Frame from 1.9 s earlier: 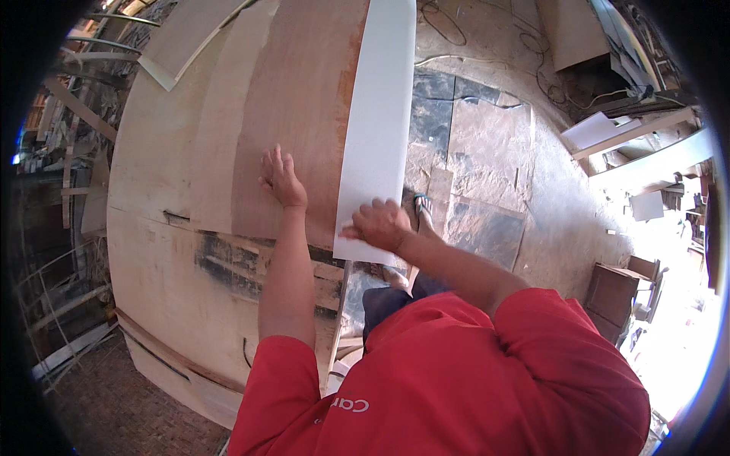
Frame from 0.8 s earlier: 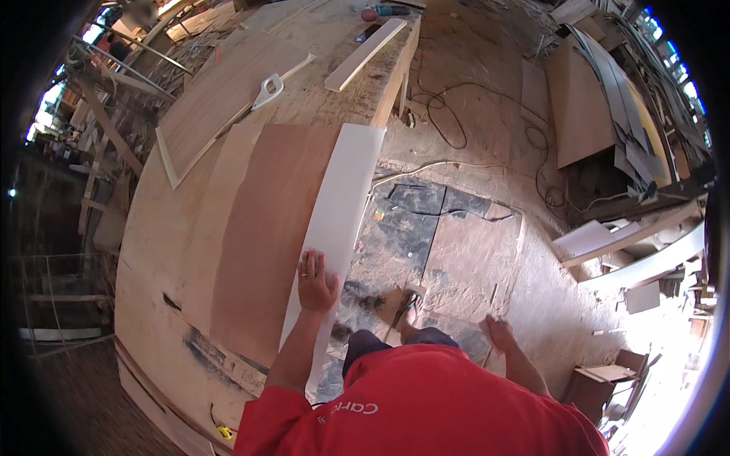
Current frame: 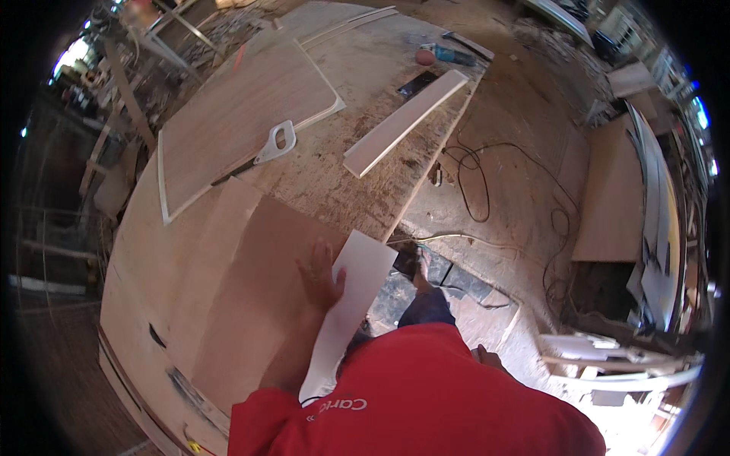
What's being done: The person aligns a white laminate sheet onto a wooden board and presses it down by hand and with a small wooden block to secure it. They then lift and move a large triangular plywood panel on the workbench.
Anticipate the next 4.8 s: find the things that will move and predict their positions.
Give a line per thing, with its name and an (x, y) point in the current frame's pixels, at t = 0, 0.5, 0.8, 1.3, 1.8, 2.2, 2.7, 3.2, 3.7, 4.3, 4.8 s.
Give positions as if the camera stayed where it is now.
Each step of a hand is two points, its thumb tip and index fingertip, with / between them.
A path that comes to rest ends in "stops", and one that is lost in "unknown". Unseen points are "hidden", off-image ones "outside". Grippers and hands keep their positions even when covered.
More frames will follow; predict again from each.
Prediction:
small wooden block: (477, 355) (505, 211) (496, 216) (428, 171) (368, 293) (397, 300) (299, 344) (381, 235) (363, 253) (398, 219) (374, 240)
narrow white laminated strip: (406, 121) (414, 114) (417, 111) (388, 161) (329, 306) (312, 327) (320, 304) (315, 316) (318, 314) (320, 308) (312, 320)
left hand: (344, 271)/(328, 248) (377, 178)/(353, 153) (381, 178)/(362, 151) (383, 248)/(380, 242) (303, 379)/(298, 365) (288, 369)/(271, 359) (281, 352)/(267, 340) (281, 356)/(268, 342) (279, 357)/(268, 343) (280, 357)/(266, 344) (281, 352)/(261, 342)
right hand: (479, 349)/(482, 358) (500, 187)/(499, 198) (490, 188)/(486, 202) (414, 156)/(415, 161) (346, 296)/(355, 282) (372, 292)/(387, 290) (291, 354)/(286, 340) (359, 233)/(366, 217) (344, 263)/(349, 253) (376, 216)/(382, 209) (366, 218)/(360, 221)

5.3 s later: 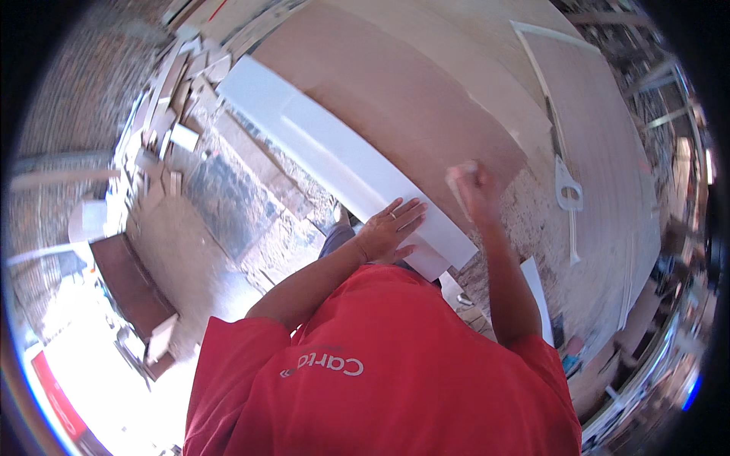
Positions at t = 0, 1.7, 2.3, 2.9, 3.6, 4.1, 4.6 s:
small wooden block: (462, 190) (353, 164) (286, 112) (410, 72) stops
narrow white laminated strip: (382, 182) (379, 156) (385, 161) (384, 183) (425, 137) (425, 107) (425, 107)
narrow white laminated strip: (538, 299) (538, 299) (538, 299) (538, 299) (534, 311) (489, 271) (344, 155)
left hand: (414, 249)/(425, 217) (418, 234)/(430, 206) (422, 233)/(434, 209) (378, 201)/(402, 170) (402, 138)/(441, 116) (322, 126)/(311, 90) (263, 191)/(244, 167)
right hand: (451, 174)/(457, 174) (344, 175)/(365, 160) (279, 119)/(296, 107) (492, 131)/(511, 125) (521, 324)/(545, 302) (484, 289)/(506, 258) (362, 129)/(379, 93)

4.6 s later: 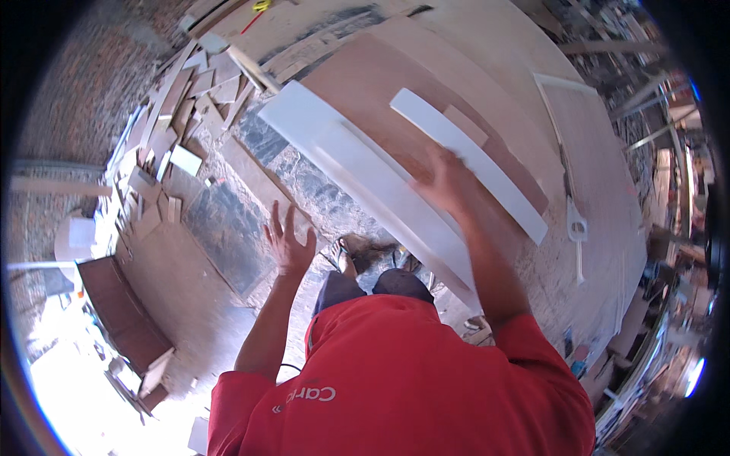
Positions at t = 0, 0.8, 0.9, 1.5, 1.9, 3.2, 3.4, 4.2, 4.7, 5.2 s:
small wooden block: (465, 125) (487, 130) (487, 141) (395, 207) (314, 135) (358, 183) (308, 126) (535, 277) (466, 274) (478, 275)
narrow white laminated strip: (399, 199) (403, 208) (403, 206) (388, 186) (401, 191) (419, 201) (406, 189) (427, 219) (445, 230) (437, 233)
left hand: (312, 230)/(294, 204) (456, 265)/(456, 244) (460, 267)/(460, 246) (476, 266)/(475, 247) (481, 264)/(484, 249) (480, 264)/(485, 253) (479, 266)/(486, 252) (357, 200)/(386, 168) (403, 215)/(428, 184) (401, 185)/(420, 169)
right hand: (422, 177)/(439, 143) (493, 127)/(484, 118) (493, 128)/(480, 123) (384, 222)/(406, 203) (303, 146)/(323, 127) (351, 200)/(370, 176) (300, 139)/(318, 120) (553, 273)/(540, 264) (460, 259)/(461, 266) (471, 261)/(471, 270)

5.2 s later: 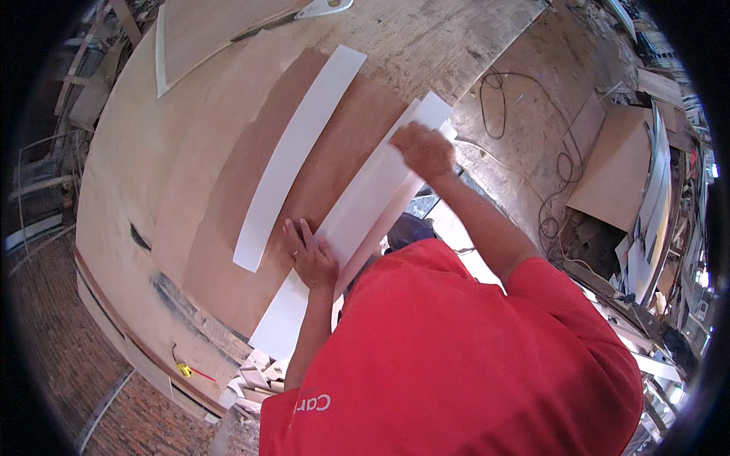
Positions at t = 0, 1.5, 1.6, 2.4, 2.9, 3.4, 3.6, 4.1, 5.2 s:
small wooden block: (411, 139) (448, 52) (400, 81) (262, 155) stops
narrow white laminated strip: (367, 199) (376, 177) (370, 187) (297, 235) (288, 247) stops
white-handled handsaw: (313, 9) (313, 9) (313, 9) (313, 9) (313, 9) (319, 13) (325, 3) (308, 64) (303, 80)
large plywood panel with white laminate face: (217, 28) (217, 28) (217, 28) (217, 28) (217, 28) (217, 28) (217, 28) (217, 28) outside
left hand: (323, 236)/(302, 219) (351, 239)/(318, 218) (384, 225)/(353, 197) (297, 270)/(282, 249) (341, 213)/(317, 203) (380, 190)/(356, 182) (373, 175)/(349, 166) (386, 179)/(362, 169) (434, 45)/(421, 50)
right hand: (395, 144)/(404, 140) (424, 57)/(426, 55) (381, 83)/(379, 73) (445, 119)/(447, 111) (358, 19)/(355, 10) (343, 25)/(337, 18) (344, 13)/(338, 8) (334, 78)/(329, 69) outside

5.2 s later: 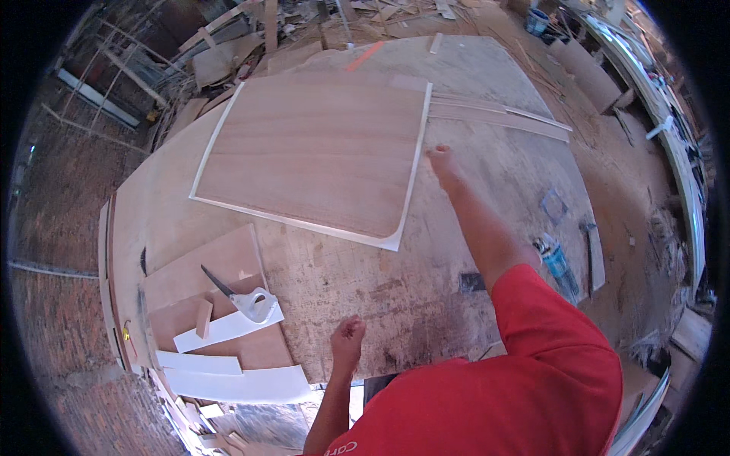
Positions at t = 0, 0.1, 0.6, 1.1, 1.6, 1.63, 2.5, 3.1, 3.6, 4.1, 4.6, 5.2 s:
large plywood panel with white laminate face: (319, 150) (319, 155) (325, 152) (323, 165) (306, 216) (300, 223) (278, 265) (459, 209) (435, 245) (427, 243) (408, 271) (399, 269)
flat black rectangular plate: (472, 282) (472, 282) (472, 282) (472, 282) (472, 282) (472, 282) (472, 282) (472, 282) (472, 282) (472, 282) (472, 282) (489, 268)
left hand: (364, 325)/(358, 317) (371, 329)/(366, 321) (369, 299)/(368, 295) (286, 266)/(303, 257) (255, 311)/(256, 294) (245, 315)/(247, 297) (137, 405)/(178, 338) (374, 316)/(350, 288) (348, 335)/(330, 323) (391, 379)/(405, 382) (344, 371)/(355, 360) (364, 382)/(361, 367)
right hand: (425, 153)/(436, 149) (428, 137)/(440, 137) (419, 115)/(425, 124) (426, 150)/(424, 153) (432, 239)/(430, 237) (427, 247)/(425, 246) (374, 360)/(360, 367) (630, 274)/(585, 258) (554, 316)/(543, 298) (535, 294)/(528, 288) (507, 310)/(496, 309) (488, 293)/(491, 272)

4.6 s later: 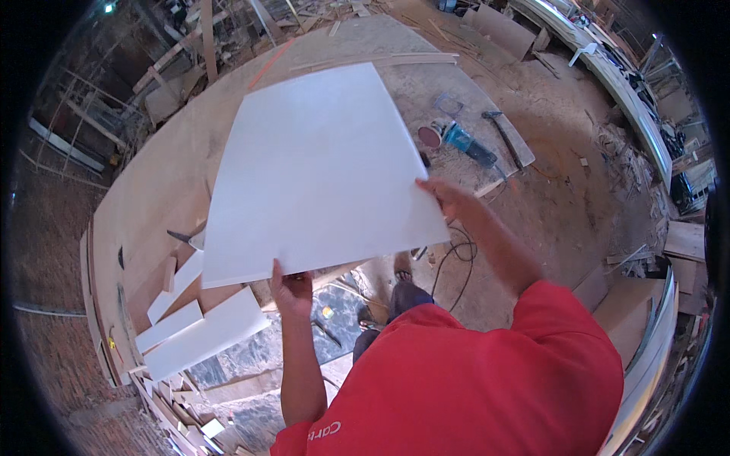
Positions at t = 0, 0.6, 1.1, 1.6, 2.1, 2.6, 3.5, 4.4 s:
large plywood panel with white laminate face: (319, 177) (305, 181) (312, 185) (308, 192) (324, 184) (324, 195) (348, 198) (340, 184)
flat black rectangular plate: (424, 161) (404, 164) (399, 173) (430, 185) (487, 127) (479, 131) stops
left hand: (274, 262)/(285, 254) (292, 266)/(289, 257) (303, 274)/(301, 266) (302, 277)/(301, 270) (325, 278)/(325, 271) (351, 283)/(353, 278) (408, 268)/(407, 269) (180, 284)/(163, 282)
right hand: (415, 179)/(409, 187) (405, 187)/(399, 166) (398, 185)/(393, 170) (425, 198)/(421, 185) (480, 133)/(486, 125) (457, 151)/(464, 129) (457, 158)/(461, 140) (372, 244)/(368, 231)

